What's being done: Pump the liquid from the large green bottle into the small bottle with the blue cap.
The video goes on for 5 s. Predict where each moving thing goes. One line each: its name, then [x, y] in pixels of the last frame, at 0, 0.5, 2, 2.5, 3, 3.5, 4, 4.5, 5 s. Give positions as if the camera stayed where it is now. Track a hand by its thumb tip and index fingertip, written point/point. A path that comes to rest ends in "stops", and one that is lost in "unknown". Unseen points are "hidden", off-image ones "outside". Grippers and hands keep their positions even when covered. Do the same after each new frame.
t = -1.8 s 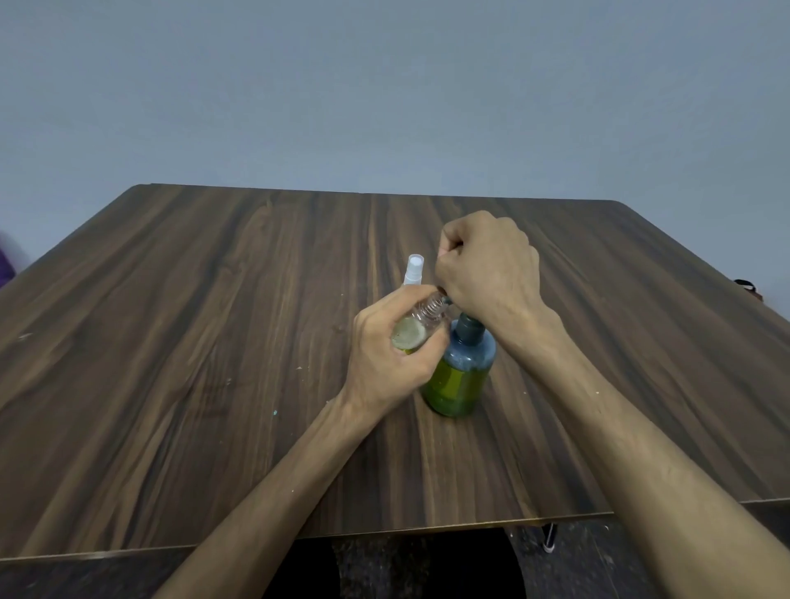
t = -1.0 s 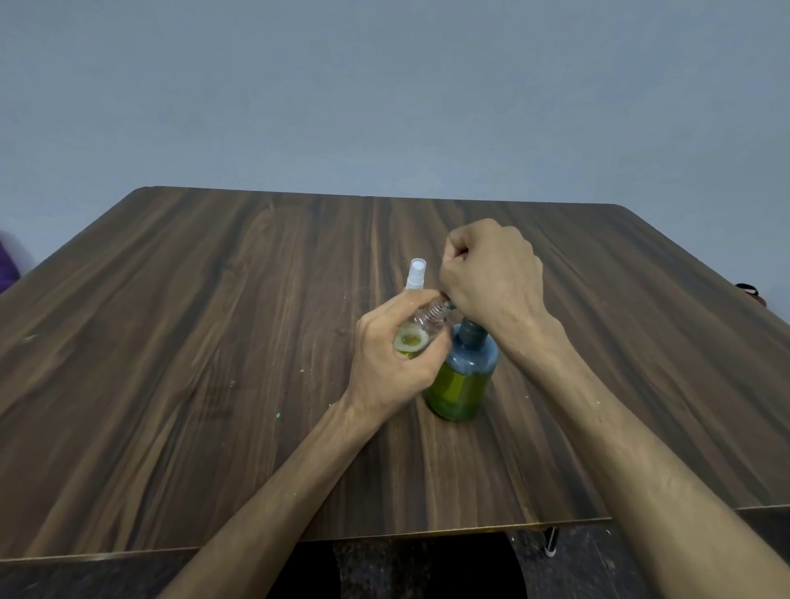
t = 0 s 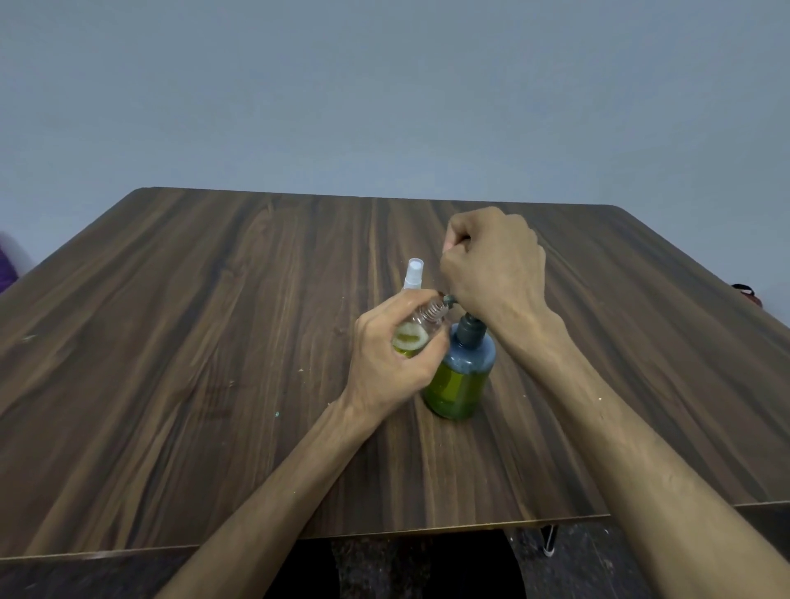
right hand: [472, 254]/[451, 263] [468, 269]/[450, 280] [466, 262]/[448, 273] [464, 263]/[448, 272] [467, 259]/[448, 268] [472, 256]/[453, 266] [473, 253]/[452, 264] [471, 258]/[451, 270] [469, 263]/[451, 272]

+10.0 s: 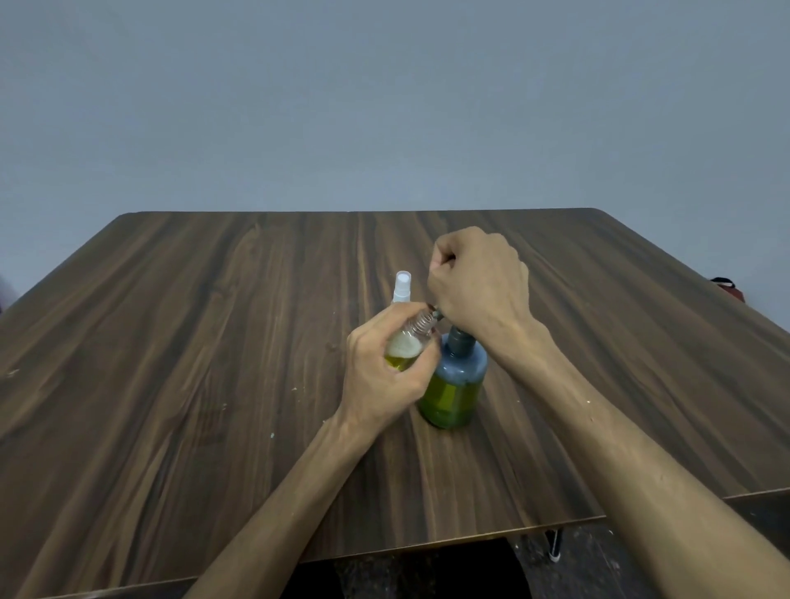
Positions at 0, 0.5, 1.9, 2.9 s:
large green pump bottle: [452, 380] [453, 381] [446, 381] [434, 400]
right hand: [456, 272]/[439, 283] [457, 272]/[437, 285] [455, 291]/[438, 336] [448, 302]/[410, 337]

